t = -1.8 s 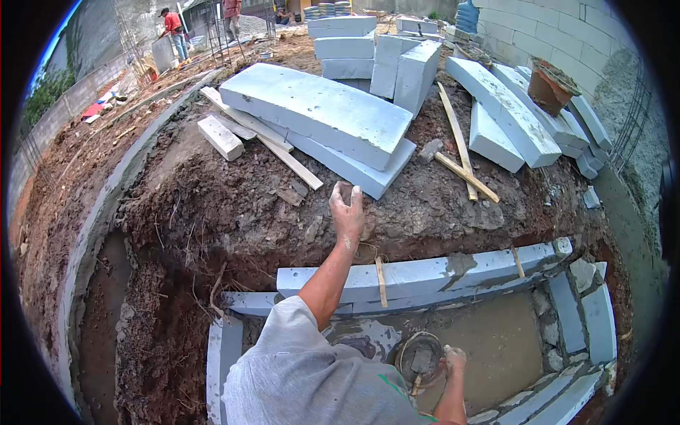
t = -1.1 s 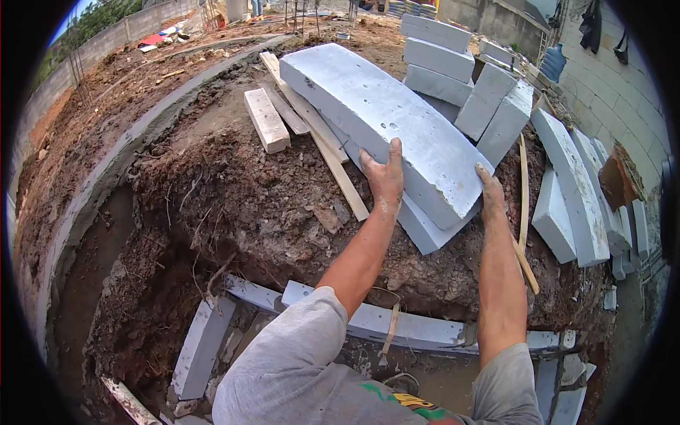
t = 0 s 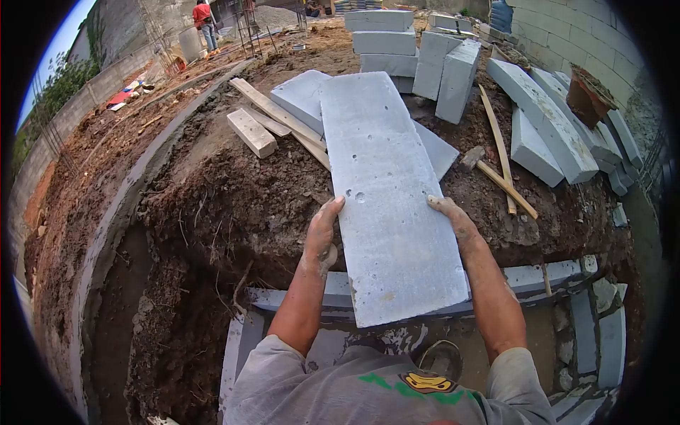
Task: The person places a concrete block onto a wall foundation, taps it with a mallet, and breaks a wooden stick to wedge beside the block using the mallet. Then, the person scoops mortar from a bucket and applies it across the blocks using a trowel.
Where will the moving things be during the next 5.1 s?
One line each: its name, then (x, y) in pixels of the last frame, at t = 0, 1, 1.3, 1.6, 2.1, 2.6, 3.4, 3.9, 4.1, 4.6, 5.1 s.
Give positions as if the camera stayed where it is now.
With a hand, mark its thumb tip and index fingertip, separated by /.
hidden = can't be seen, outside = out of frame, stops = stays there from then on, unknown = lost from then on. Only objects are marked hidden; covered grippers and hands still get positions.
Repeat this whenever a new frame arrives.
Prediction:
pale blue-grey concrete block: (387, 197) outside outside outside outside outside outside outside outside outside outside
left hand: (339, 200)/(345, 194) (485, 397)/(486, 397) outside outside outside outside outside outside outside outside outside
right hand: (431, 201)/(425, 204) (485, 419)/(522, 420) outside outside outside outside outside outside outside outside outside

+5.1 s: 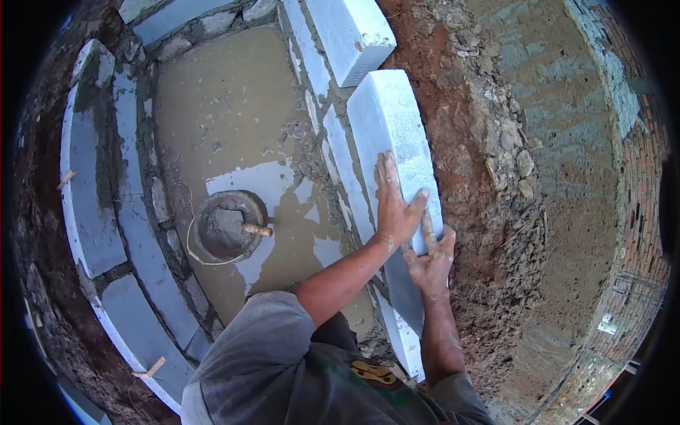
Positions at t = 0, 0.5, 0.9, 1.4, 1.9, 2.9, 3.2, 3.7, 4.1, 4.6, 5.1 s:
pale blue-grey concrete block: (397, 183) (406, 198) (405, 207) (402, 199) (402, 197) (403, 188) (397, 169) (406, 206) stops
wooden-handled mallet: hidden hidden hidden hidden hidden hidden hidden hidden hidden (180, 372) (391, 379)
left hand: (423, 194)/(386, 158) (424, 189)/(385, 153) (423, 196)/(385, 159) (425, 188)/(385, 155) (423, 184)/(384, 149) (424, 185)/(381, 152) (313, 176)/(293, 157) (96, 322)/(102, 311) (123, 352)/(125, 337) (253, 295)/(256, 281) (419, 248)/(388, 243)
right hand: (405, 249)/(426, 217) (415, 323)/(460, 309) (433, 323)/(424, 319) (435, 316)/(427, 312) (438, 316)/(431, 310) (458, 210)/(432, 231) (440, 194)/(425, 212) unknown

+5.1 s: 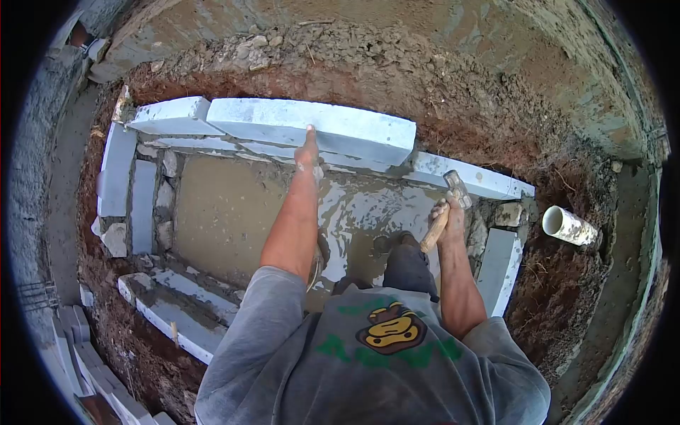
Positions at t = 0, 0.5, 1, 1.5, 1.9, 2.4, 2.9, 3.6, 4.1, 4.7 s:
wooden-handled mallet: (446, 207) (435, 189) (262, 90) (255, 93) (259, 94) (282, 98) (309, 107) (352, 151) (402, 246) (355, 215)
left hand: (310, 126)/(313, 147) (306, 116)/(306, 130) (309, 116)/(310, 131) (308, 115)/(310, 130) (309, 116)/(310, 131) (305, 115)/(305, 130) (286, 117)/(295, 127) (285, 117)/(294, 129) (267, 219)/(277, 222) (272, 229)/(278, 230)
right hand: (450, 193)/(446, 201) (424, 184)/(426, 191) (276, 106)/(292, 99) (273, 106)/(283, 96) (276, 106)/(287, 97) (298, 113)/(309, 105) (307, 116)/(320, 115) (352, 162)/(365, 156) (403, 258)/(414, 250) (361, 228)/(368, 217)

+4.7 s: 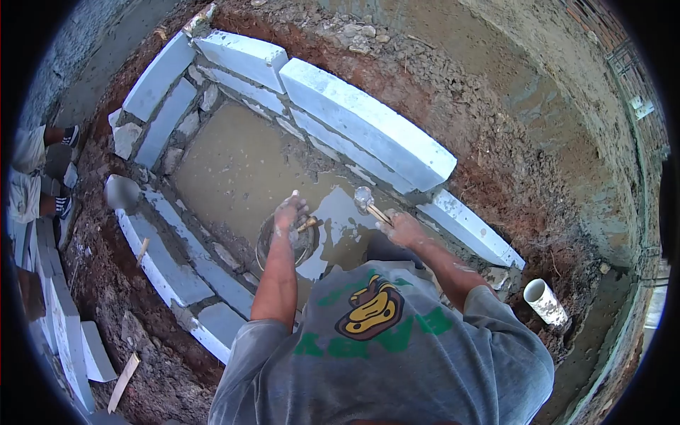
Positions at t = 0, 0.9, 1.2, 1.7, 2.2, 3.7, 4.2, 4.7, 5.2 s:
wooden-handled mallet: (378, 212) (416, 233) (394, 230) (273, 264) outside outside stops
long wooden slat: (123, 382) (123, 382) (123, 382) (123, 382) (123, 382) (132, 379) (169, 310) (157, 250) (197, 216)
left hand: (297, 192)/(300, 196) (372, 119)/(362, 133) (294, 169)/(297, 178) (234, 424)/(234, 417) outside (178, 420)/(180, 414) (117, 338)/(120, 320) (104, 282)/(114, 259) (103, 282)/(117, 263)
right hand: (379, 225)/(387, 219) (412, 237)/(419, 239) (396, 236)/(400, 237) (282, 268)/(283, 263) outside (162, 367)/(165, 364) (155, 307)/(151, 292) (155, 240)/(162, 236) (146, 223)/(155, 213)

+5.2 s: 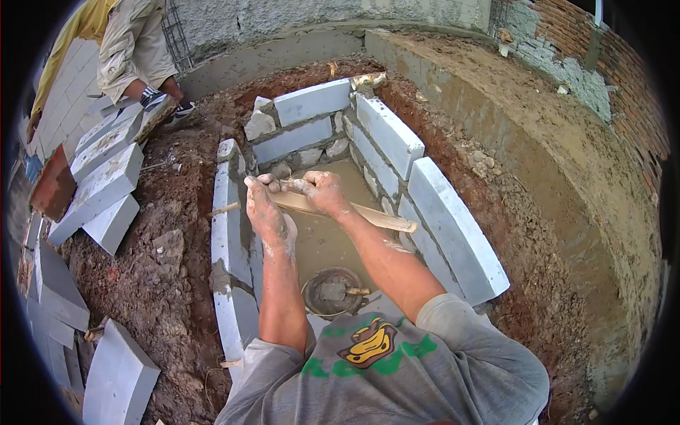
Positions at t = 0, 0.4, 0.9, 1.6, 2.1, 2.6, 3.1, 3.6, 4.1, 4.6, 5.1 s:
long wooden slat: (335, 209) (345, 199) (364, 187) (394, 192) (381, 185) (326, 226) (281, 259) (146, 265) (126, 272) stops
thin wooden stick: hidden hidden hidden hidden hidden hidden (370, 256) (234, 270) (228, 237) (357, 233) (381, 226)
left hand: (246, 180)/(269, 182) (246, 159)/(268, 168) (257, 140)/(276, 147) (301, 116)/(318, 129) (297, 120)/(315, 129) unknown
right hand: (295, 184)/(303, 184) (294, 167)/(304, 170) (316, 149)/(319, 150) (354, 145)/(361, 145) (353, 143)/(363, 151) unknown

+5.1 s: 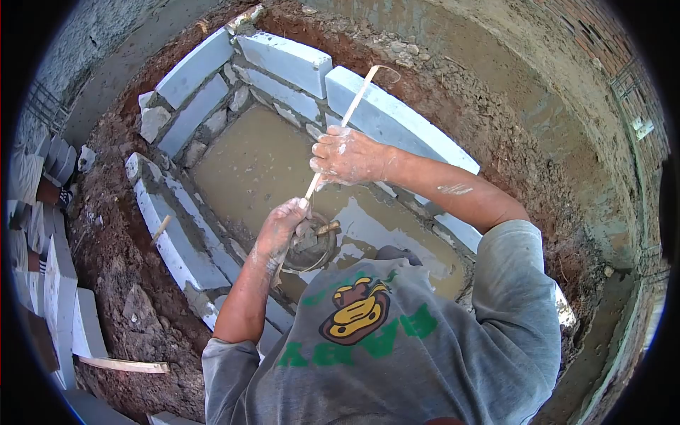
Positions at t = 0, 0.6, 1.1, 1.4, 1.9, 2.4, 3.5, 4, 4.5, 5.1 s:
thin wooden stick: (324, 165) (315, 140) (322, 138) (324, 127) (319, 169) (340, 207) (333, 124) (235, 195) (166, 404) (212, 415)
short wooden stick with frayed end: hidden hidden hidden hidden hidden hidden (310, 214) (111, 374) (151, 409) (151, 409)
left hand: (303, 200)/(309, 216) (269, 173)/(281, 189) (268, 182)/(281, 197) (249, 171)/(266, 187) (261, 182)/(270, 204) (330, 235)/(323, 235) (303, 234)/(304, 241) (119, 382)/(120, 390) (188, 398)/(187, 383) (231, 424)/(232, 410)
right hand: (323, 183)/(326, 166) (301, 156)/(309, 144) (298, 164)/(309, 148) (324, 133)/(339, 123) (327, 177)/(342, 173) (358, 221)/(358, 213) (329, 94)/(329, 111) (217, 183)/(222, 189) (156, 407)/(168, 404) (159, 413)/(155, 397)

